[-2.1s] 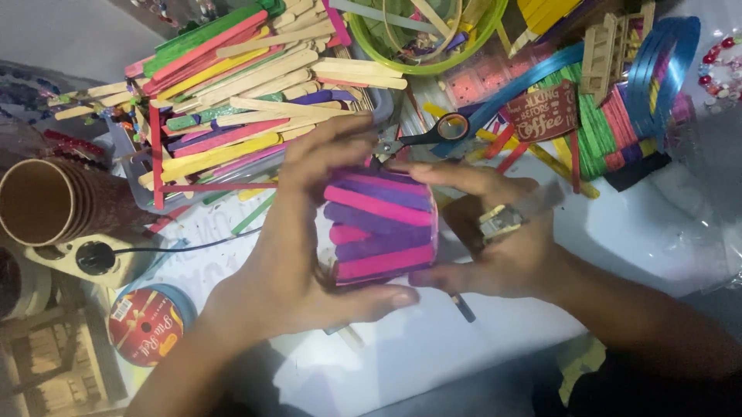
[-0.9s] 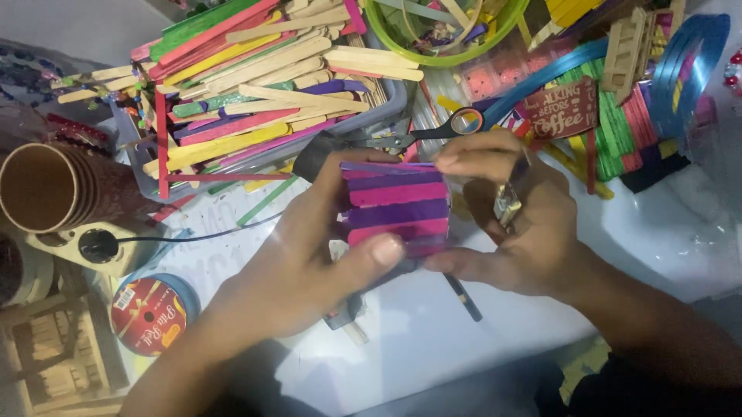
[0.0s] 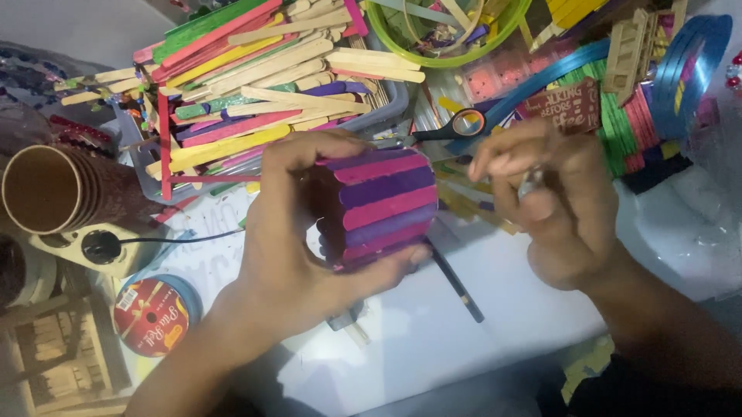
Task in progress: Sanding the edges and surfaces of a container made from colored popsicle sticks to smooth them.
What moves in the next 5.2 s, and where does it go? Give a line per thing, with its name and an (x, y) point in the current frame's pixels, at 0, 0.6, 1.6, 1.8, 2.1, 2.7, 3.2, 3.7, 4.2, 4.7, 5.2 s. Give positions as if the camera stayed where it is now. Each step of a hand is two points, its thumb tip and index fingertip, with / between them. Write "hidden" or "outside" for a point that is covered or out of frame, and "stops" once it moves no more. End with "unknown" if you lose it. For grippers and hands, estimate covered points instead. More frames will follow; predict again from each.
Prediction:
pink and purple popsicle stick container: (377, 208) (375, 224) (426, 197) (415, 216) (383, 200) (332, 164) (363, 185) (359, 178) (358, 190) (353, 196) (349, 198)
flat metal blade tool with wooden handle: (527, 183) (444, 237) (531, 194) (508, 214) (490, 218) (442, 200) (446, 212) (459, 199) (441, 216) (470, 193) (444, 228)
left hand: (420, 260)/(349, 151) (409, 283)/(365, 168) (421, 268)/(333, 187) (447, 298)/(426, 228) (416, 261)/(405, 219) (372, 222)/(360, 176) (403, 237)/(389, 189) (397, 239)/(386, 201) (398, 247)/(384, 203) (392, 257)/(368, 223) (403, 266)/(374, 220)
right hand: (521, 189)/(500, 169) (449, 242)/(469, 230) (449, 259)/(488, 153) (438, 268)/(470, 169) (479, 236)/(492, 215) (462, 181)/(464, 159) (451, 230)/(440, 227) (457, 201)/(460, 206) (430, 241)/(470, 192) (465, 198)/(473, 203) (440, 237)/(433, 230)

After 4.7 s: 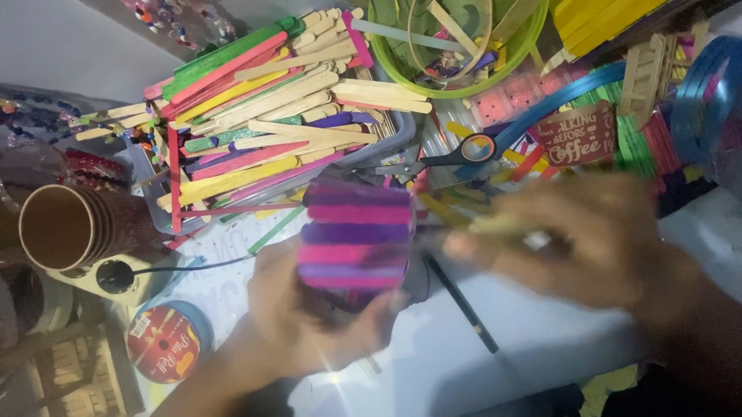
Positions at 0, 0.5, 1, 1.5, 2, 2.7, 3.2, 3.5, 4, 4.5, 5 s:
pink and purple popsicle stick container: (356, 237) (351, 244) (360, 249) (359, 248) (362, 243) (372, 252) (354, 248) (354, 247) (364, 261) (367, 233) (351, 229)
flat metal blade tool with wooden handle: (478, 229) (451, 271) (467, 252) (448, 278) (489, 207) (478, 232) (421, 290) (431, 264) (470, 253) (469, 244) (444, 249)
left hand: (397, 302)/(372, 265) (408, 315)/(377, 267) (407, 316)/(376, 275) (400, 308)/(374, 265) (387, 302)/(387, 218) (411, 322)/(407, 286) (390, 322)/(401, 258) (396, 316)/(406, 273) (384, 340)/(397, 281) (406, 305)/(401, 272) (407, 309)/(381, 258)
right hand: (472, 236)/(481, 238) (447, 277)/(439, 277) (471, 254)/(467, 256) (451, 287)/(433, 285) (471, 234)/(477, 173) (441, 281)/(442, 204) (438, 271)/(437, 278) (453, 262)/(446, 262) (425, 281)/(415, 222) (449, 269)/(438, 201) (436, 273)/(427, 268)

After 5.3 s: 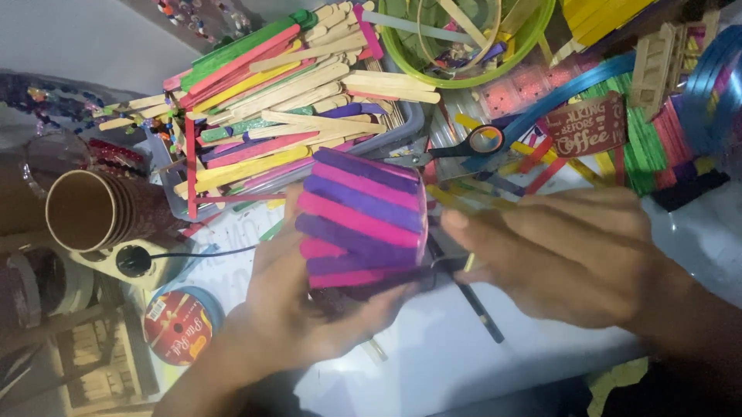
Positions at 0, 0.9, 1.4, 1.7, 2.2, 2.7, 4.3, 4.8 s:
pink and purple popsicle stick container: (362, 220) (356, 223) (361, 231) (362, 229) (337, 230) (362, 231) (360, 231) (352, 241)
flat metal blade tool with wooden handle: (454, 264) (451, 266) (448, 284) (450, 281) (546, 183) (446, 284) (463, 266) (460, 282)
left hand: (413, 290)/(385, 246) (404, 289)/(385, 262) (414, 305)/(393, 242) (412, 293)/(390, 264) (393, 290)/(357, 276) (413, 295)/(392, 272) (419, 287)/(383, 260) (412, 312)/(377, 275)
right hand: (455, 276)/(450, 221) (457, 254)/(456, 214) (450, 284)/(443, 241) (456, 277)/(440, 239) (549, 226)/(537, 205) (451, 276)/(442, 241) (469, 248)/(454, 218) (465, 270)/(457, 235)

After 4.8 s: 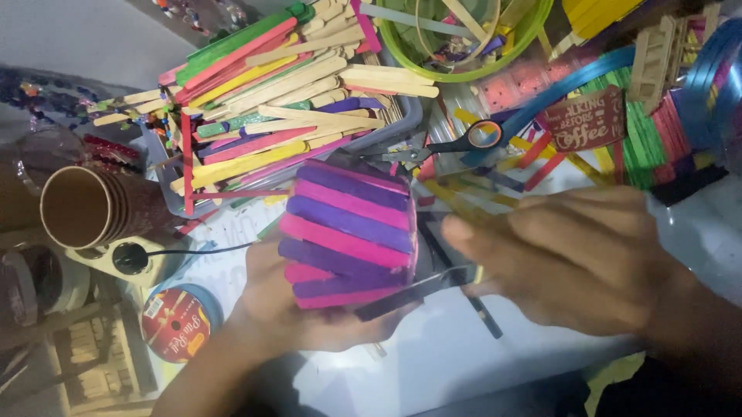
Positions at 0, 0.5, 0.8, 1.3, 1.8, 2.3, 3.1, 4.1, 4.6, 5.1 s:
pink and purple popsicle stick container: (349, 235) (353, 244) (351, 234) (354, 239) (359, 237) (330, 242) (340, 271) (350, 251) (357, 237) (359, 277)
flat metal blade tool with wooden handle: (458, 276) (450, 287) (482, 282) (449, 290) (445, 293) (526, 214) (545, 174) (569, 177) (449, 276) (549, 162)
left hand: (410, 307)/(374, 269) (408, 309)/(348, 280) (394, 306)/(389, 257) (404, 315)/(362, 277) (403, 301)/(381, 267) (362, 269)/(403, 266) (319, 276)/(392, 258) (413, 323)/(388, 300) (406, 289)/(385, 265) (404, 321)/(410, 339)
right hand: (463, 264)/(455, 228) (459, 271)/(444, 241) (506, 250)/(502, 224) (460, 287)/(445, 242) (453, 293)/(437, 251) (532, 232)/(525, 199) (567, 222)/(533, 191) (559, 173)/(564, 122) (460, 276)/(440, 236) (573, 168)/(571, 185)

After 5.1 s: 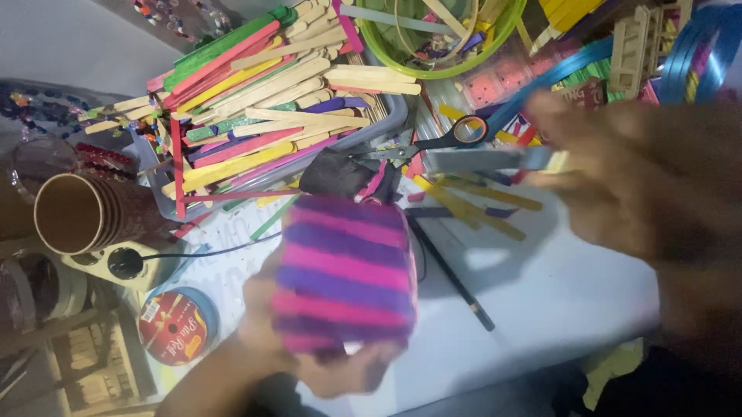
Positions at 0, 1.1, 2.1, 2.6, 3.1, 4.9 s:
pink and purple popsicle stick container: (345, 275) (327, 217) (338, 228) (347, 227) (337, 226) (359, 254)
flat metal blade tool with wooden handle: (533, 160) (431, 244) (440, 277) (433, 279) (454, 274) (559, 144)
left hand: (390, 318)/(395, 334) (381, 272)/(323, 248) (398, 295)/(360, 256) (405, 295)/(369, 268) (399, 294)/(368, 268) (418, 312)/(386, 289)
right hand: (557, 165)/(555, 182) (457, 255)/(442, 213) (463, 265)/(466, 264) (452, 263)/(473, 258) (480, 275)/(483, 266) (588, 179)/(568, 182)

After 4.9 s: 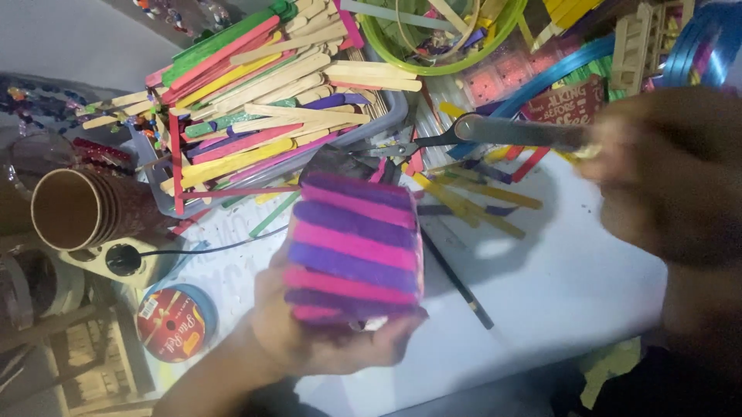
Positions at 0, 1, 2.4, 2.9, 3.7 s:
pink and purple popsicle stick container: (355, 249) (347, 224) (365, 217) (357, 191) (202, 165)
flat metal blade tool with wooden handle: (556, 137) (430, 271) (471, 215) (463, 222) (479, 158)
left hand: (414, 307)/(382, 284) (393, 292)/(368, 259) (403, 274)/(411, 234) (392, 265)/(386, 232) (260, 210)/(253, 225)
right hand: (586, 172)/(566, 176) (448, 258)/(452, 252) (430, 235)/(443, 199) (473, 239)/(448, 174) (487, 185)/(485, 143)

